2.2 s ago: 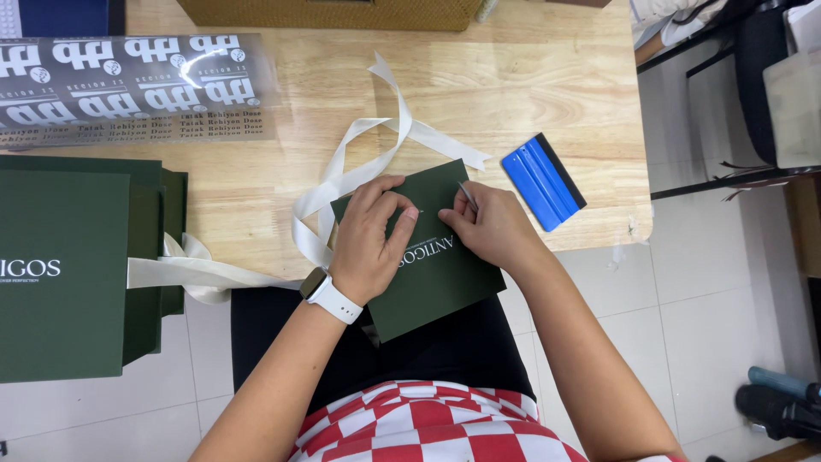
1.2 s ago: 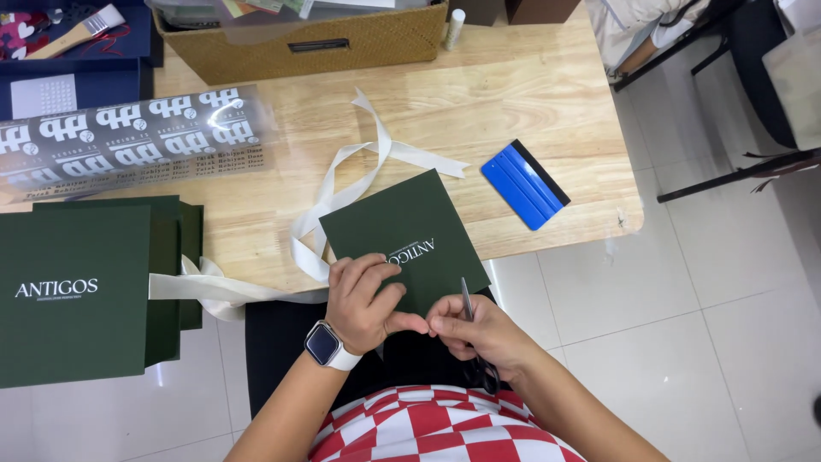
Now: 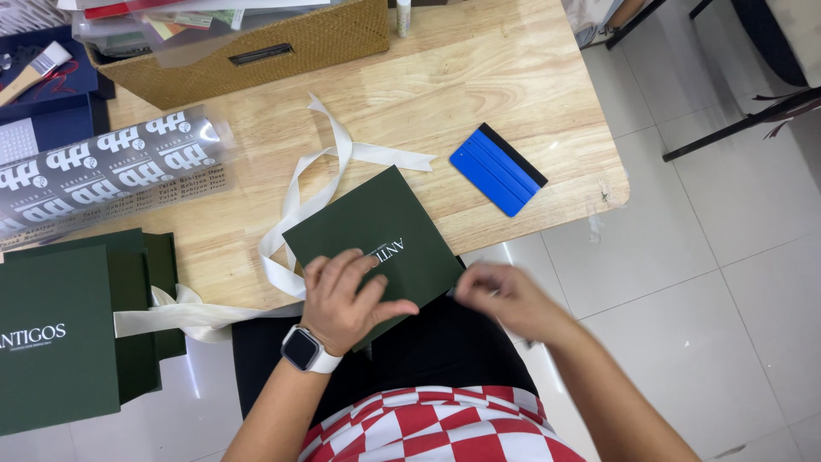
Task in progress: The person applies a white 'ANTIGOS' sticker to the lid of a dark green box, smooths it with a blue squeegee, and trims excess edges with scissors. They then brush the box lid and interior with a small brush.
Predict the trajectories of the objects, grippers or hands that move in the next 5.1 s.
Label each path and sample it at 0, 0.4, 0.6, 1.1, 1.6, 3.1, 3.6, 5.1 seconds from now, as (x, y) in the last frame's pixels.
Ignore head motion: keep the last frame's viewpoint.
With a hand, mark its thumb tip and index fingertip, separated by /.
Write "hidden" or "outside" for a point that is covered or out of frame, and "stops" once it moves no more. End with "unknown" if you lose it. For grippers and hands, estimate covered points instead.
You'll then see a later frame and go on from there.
dark green ANTIGOS box with white ribbon: (373, 254) (379, 251) (377, 245) (377, 244) (354, 252) (342, 182) stops
black-handled scissors: (503, 305) (641, 228) (649, 226) (638, 194) (667, 208) (523, 101) stops
blue squeegee: (498, 169) (498, 169) (498, 169) (498, 169) (498, 169) (454, 141) (363, 182) (341, 211)
left hand: (415, 307)/(380, 286) (399, 291)/(388, 241) (403, 296)/(385, 227) (437, 269)/(432, 189) (337, 200)/(308, 202) (359, 241)/(298, 175) (358, 240)/(300, 174) (361, 247)/(294, 176)
right hand: (460, 290)/(457, 292) (610, 192)/(621, 209) (630, 196)/(627, 206) (616, 198)/(624, 207) (664, 195)/(650, 185) (444, 123)/(461, 79) (343, 184)/(361, 125) (336, 231)/(329, 166)

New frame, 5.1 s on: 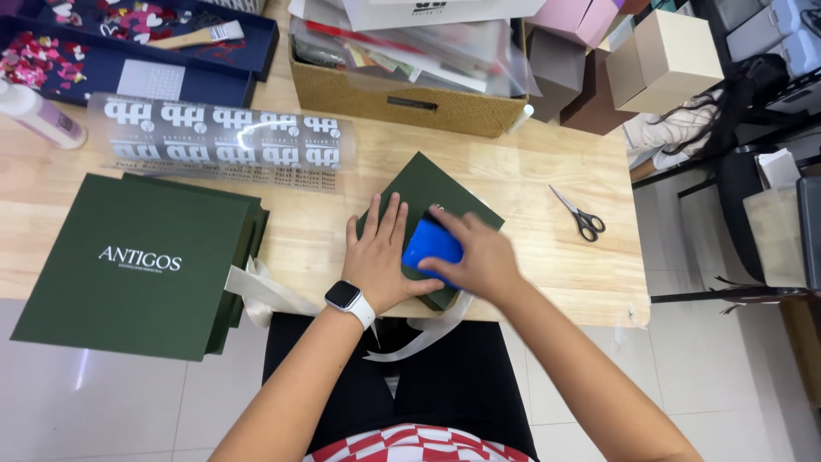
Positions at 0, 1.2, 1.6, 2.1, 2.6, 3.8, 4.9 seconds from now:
dark green ANTIGOS box with white ribbon: (430, 225) (441, 237) (441, 239) (443, 240) (438, 241) (433, 240) (420, 258)
blue squeegee: (435, 250) (485, 237) (482, 253) (459, 253) (518, 196) (522, 202) (522, 202)
small wooden-handled brush: (199, 37) (199, 37) (199, 37) (199, 37) (199, 37) (214, 75) (250, 66)
left hand: (446, 286)/(405, 207) (454, 286)/(419, 199) (451, 286)/(417, 199) (448, 298)/(420, 202) (452, 348)/(480, 338) (214, 72)/(191, 56) (275, 93)/(286, 108)
right hand: (421, 265)/(433, 209) (466, 237)/(491, 196) (462, 250)/(484, 206) (439, 259)/(460, 214) (481, 212)/(500, 174) (477, 208)/(474, 168) (472, 268)/(478, 217)

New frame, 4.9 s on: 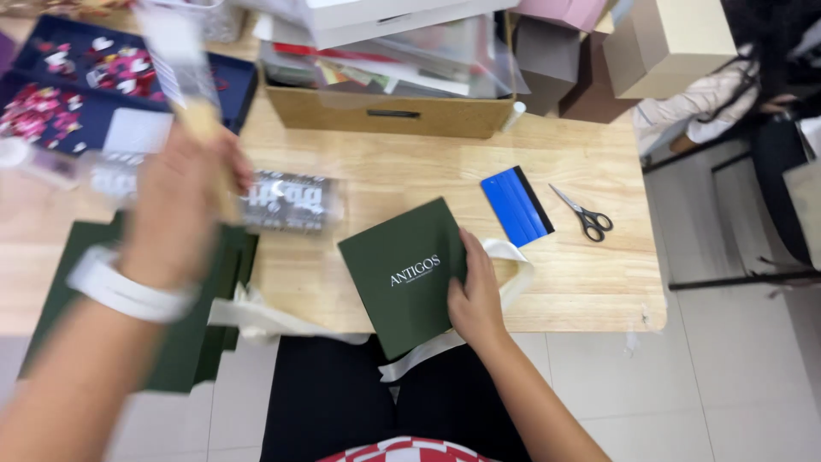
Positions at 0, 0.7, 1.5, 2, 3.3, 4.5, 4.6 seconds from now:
dark green ANTIGOS box with white ribbon: (408, 276) (398, 310) (411, 269) (423, 144) (413, 197) (433, 246) (430, 254)
small wooden-handled brush: (195, 109) (473, 371) (476, 376) (497, 346) (465, 242) (446, 374) (489, 311)
left hand: (221, 137)/(236, 149) (332, 349)/(310, 335) (385, 358)/(365, 304) (395, 291)/(350, 197) (395, 303)/(370, 249) (416, 333)/(385, 294) (413, 336)/(386, 299)
right hand: (460, 285)/(463, 232) (491, 374)/(477, 376) (496, 394)/(486, 377) (500, 383)/(506, 360) (489, 283)/(464, 241) (462, 387)/(448, 361) (502, 335)/(495, 308)

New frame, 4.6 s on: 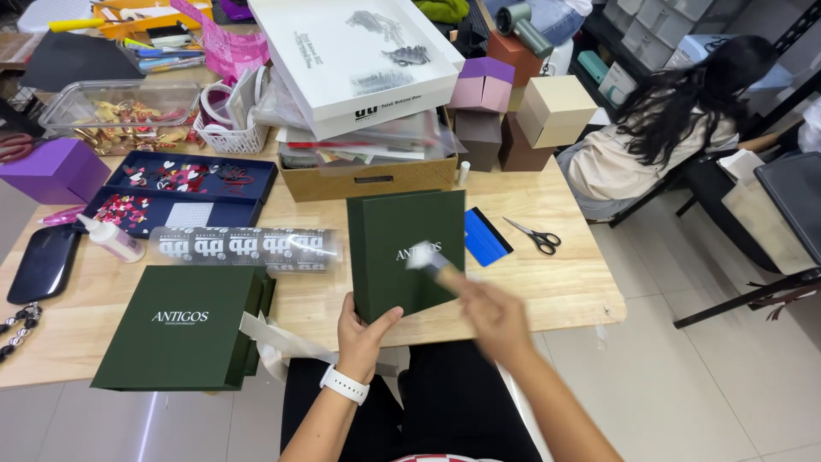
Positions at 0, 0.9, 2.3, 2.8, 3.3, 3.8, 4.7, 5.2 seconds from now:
dark green ANTIGOS box with white ribbon: (408, 254) (412, 301) (411, 294) (413, 294) (407, 281) (369, 303) (365, 305) (362, 297)
small wooden-handled brush: (449, 275) (502, 282) (401, 289) (495, 234) (561, 274) (402, 336) (396, 288) (426, 246)
left hand: (400, 308)/(378, 288) (398, 350)/(354, 346) (400, 352)/(368, 306) (432, 357)/(411, 298) (429, 343)/(399, 291) (317, 333)/(340, 362) (316, 326)/(337, 328) (313, 311)/(337, 311)
right hand: (467, 299)/(460, 283) (515, 277)/(510, 273) (396, 298)/(395, 308) (498, 224)/(494, 227) (572, 267)/(562, 264) (406, 339)/(397, 336) (408, 295)/(404, 300) (426, 248)/(420, 251)

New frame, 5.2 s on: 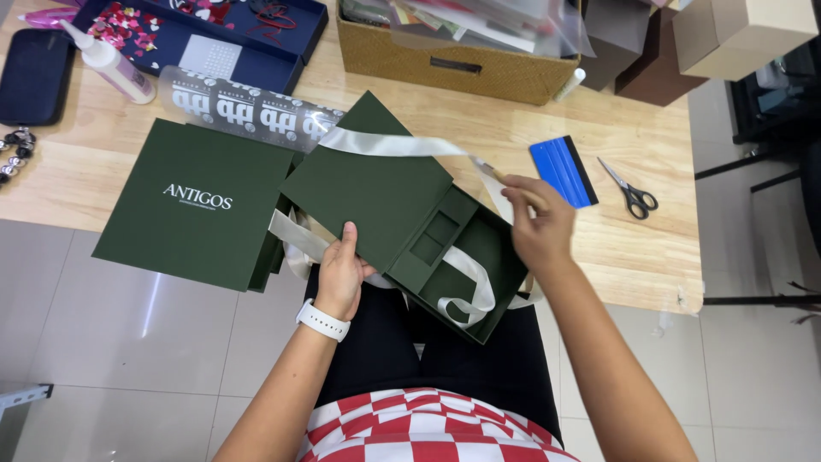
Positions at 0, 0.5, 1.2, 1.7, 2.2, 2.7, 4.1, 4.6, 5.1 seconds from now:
dark green ANTIGOS box with white ribbon: (408, 221) (406, 218) (414, 205) (419, 209) (420, 221) stops
small wooden-handled brush: (511, 184) (456, 248) (442, 258) (452, 240) (522, 213) (530, 178) (482, 238) (495, 229) (496, 254)
left hand: (349, 224)/(376, 229) (361, 230)/(378, 231) (370, 242)/(383, 249) (374, 247)/(386, 259) (381, 249)/(393, 260) (383, 252)/(393, 263) (379, 251)/(388, 255) (378, 250)/(387, 252) (389, 260)/(387, 269)
right hand: (509, 186)/(502, 188) (456, 247)/(457, 252) (442, 284)/(432, 266) (452, 255)/(441, 241) (509, 214)/(502, 210) (517, 180)/(516, 181) (474, 235)/(468, 232) (503, 224)/(489, 225) (494, 249)/(479, 248)

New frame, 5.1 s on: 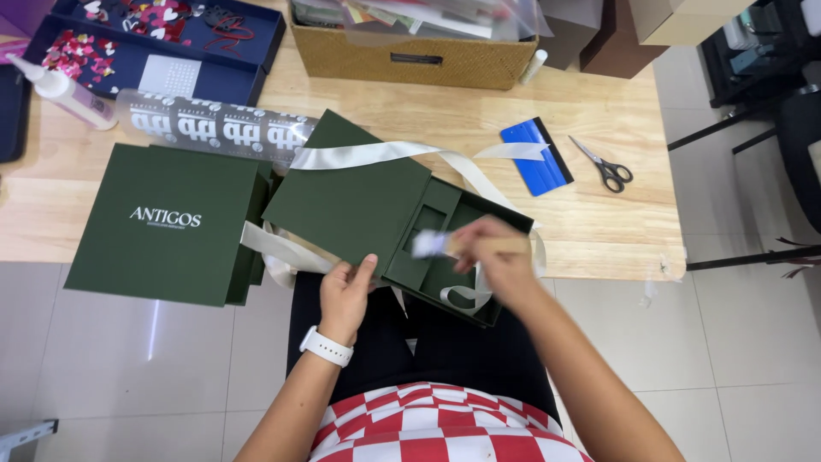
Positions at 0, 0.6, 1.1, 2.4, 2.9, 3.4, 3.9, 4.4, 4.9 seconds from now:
dark green ANTIGOS box with white ribbon: (398, 218) (395, 225) (390, 226) (434, 189) (431, 167) (396, 168) (407, 142) (412, 171) (396, 164)
small wooden-handled brush: (470, 244) (445, 245) (438, 280) (526, 335) (761, 297) (692, 222) (703, 271) (748, 177) (670, 276)
left hand: (370, 261)/(370, 270) (395, 277)/(380, 287) (380, 265)/(395, 275) (461, 231)/(449, 226) (428, 227)/(454, 225) (394, 235)/(416, 240) (401, 206)/(424, 200) (389, 219)/(411, 213) (386, 219)/(406, 203)
right hand: (467, 239)/(452, 240) (444, 246)/(437, 251) (426, 287)/(423, 285) (518, 368)/(518, 346) (757, 296)/(756, 284) (679, 213)/(681, 206) (693, 278)/(683, 254) (747, 182)/(724, 181) (660, 272)/(667, 270)

